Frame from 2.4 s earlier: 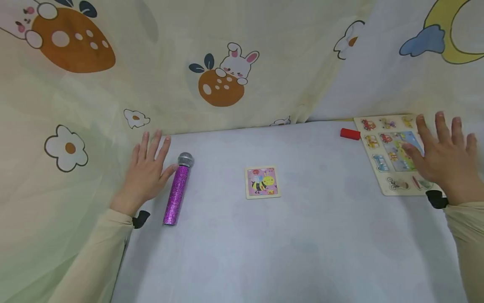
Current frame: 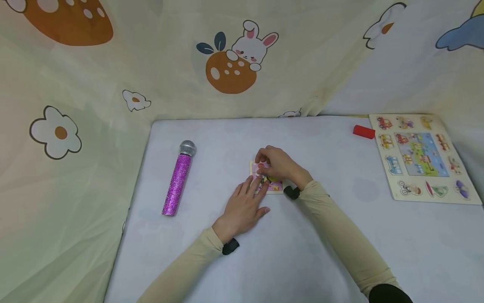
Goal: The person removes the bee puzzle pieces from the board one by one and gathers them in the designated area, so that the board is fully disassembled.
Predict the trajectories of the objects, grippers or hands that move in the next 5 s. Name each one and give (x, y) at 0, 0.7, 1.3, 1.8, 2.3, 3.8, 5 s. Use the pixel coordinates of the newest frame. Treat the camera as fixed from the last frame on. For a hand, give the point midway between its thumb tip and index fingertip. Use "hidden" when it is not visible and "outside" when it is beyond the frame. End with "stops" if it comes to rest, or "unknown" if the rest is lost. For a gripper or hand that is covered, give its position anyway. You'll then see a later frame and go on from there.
pink corner puzzle piece with red mark: (257, 169) (258, 168) (264, 161) (301, 151) (303, 154) hidden (302, 155)
right hand: (259, 168) (259, 169) (267, 161) (305, 149) (308, 153) (294, 155) (269, 167)

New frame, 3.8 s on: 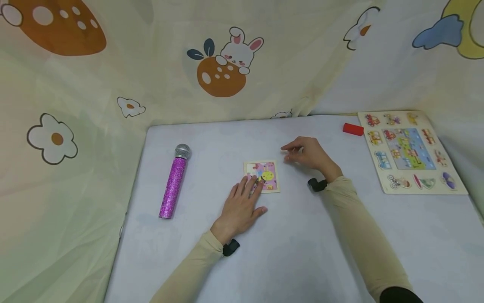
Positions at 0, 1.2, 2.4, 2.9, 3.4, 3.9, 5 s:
pink edge puzzle piece with red marks: (260, 167) (261, 167) (261, 166) (267, 159) (298, 148) (310, 152) (308, 154)
right hand: (286, 154) (262, 167) (263, 167) (270, 160) (302, 148) (314, 151) (313, 150)

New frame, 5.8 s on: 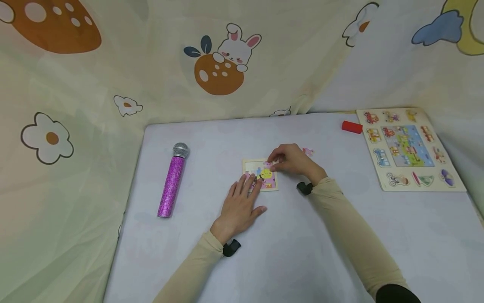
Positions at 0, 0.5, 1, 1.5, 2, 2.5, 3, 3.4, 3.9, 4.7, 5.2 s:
pink corner puzzle piece with yellow tab: (268, 166) (269, 166) (268, 165) (269, 166) (269, 166) (270, 165) (270, 165) (269, 165) (271, 160) (308, 151) (323, 149)
right hand: (272, 165) (272, 165) (269, 167) (272, 166) (273, 166) (273, 165) (271, 166) (270, 166) (273, 160) (313, 150) (327, 148)

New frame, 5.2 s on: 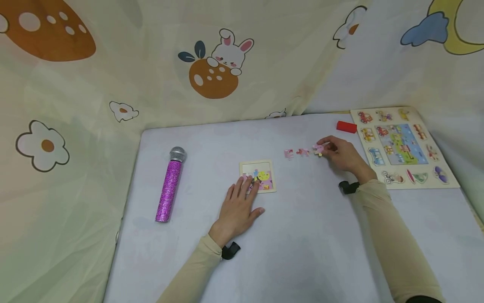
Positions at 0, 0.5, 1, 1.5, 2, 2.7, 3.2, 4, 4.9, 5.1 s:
pink puzzle piece with bee tail: (248, 177) (248, 177) (248, 177) (248, 177) (248, 177) (248, 177) (248, 177) (248, 177) (251, 168) (260, 163)
right hand: (323, 149) (323, 149) (323, 151) (323, 151) (322, 149) (288, 150) (257, 165) (250, 177) (254, 167) (264, 162)

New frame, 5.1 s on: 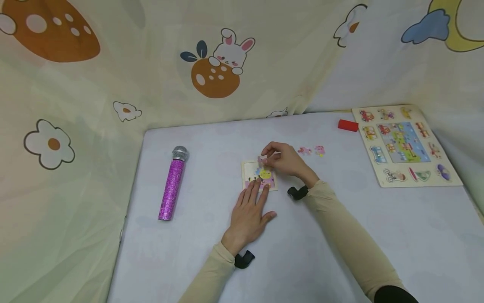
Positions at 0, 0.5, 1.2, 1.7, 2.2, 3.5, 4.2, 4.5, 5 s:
pink puzzle piece with bee tail: (262, 162) (288, 155) (296, 161) (295, 166) (294, 165) hidden hidden hidden hidden
right hand: (266, 160) (291, 154) (298, 163) (300, 166) (300, 166) (261, 171) (260, 171) (261, 171) (262, 168)

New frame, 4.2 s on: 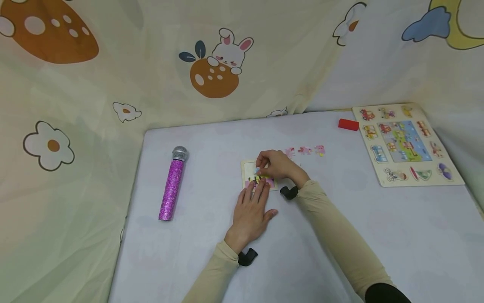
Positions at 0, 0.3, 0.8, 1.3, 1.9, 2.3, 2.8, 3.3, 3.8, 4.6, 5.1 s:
puzzle piece with bee wing and stripes: (259, 175) (259, 174) (260, 172) (275, 165) (295, 158) (305, 159) (310, 165) stops
right hand: (260, 171) (261, 171) (261, 168) (277, 158) (299, 155) (310, 159) (315, 165) (314, 165) (288, 166) (273, 174) (272, 176)

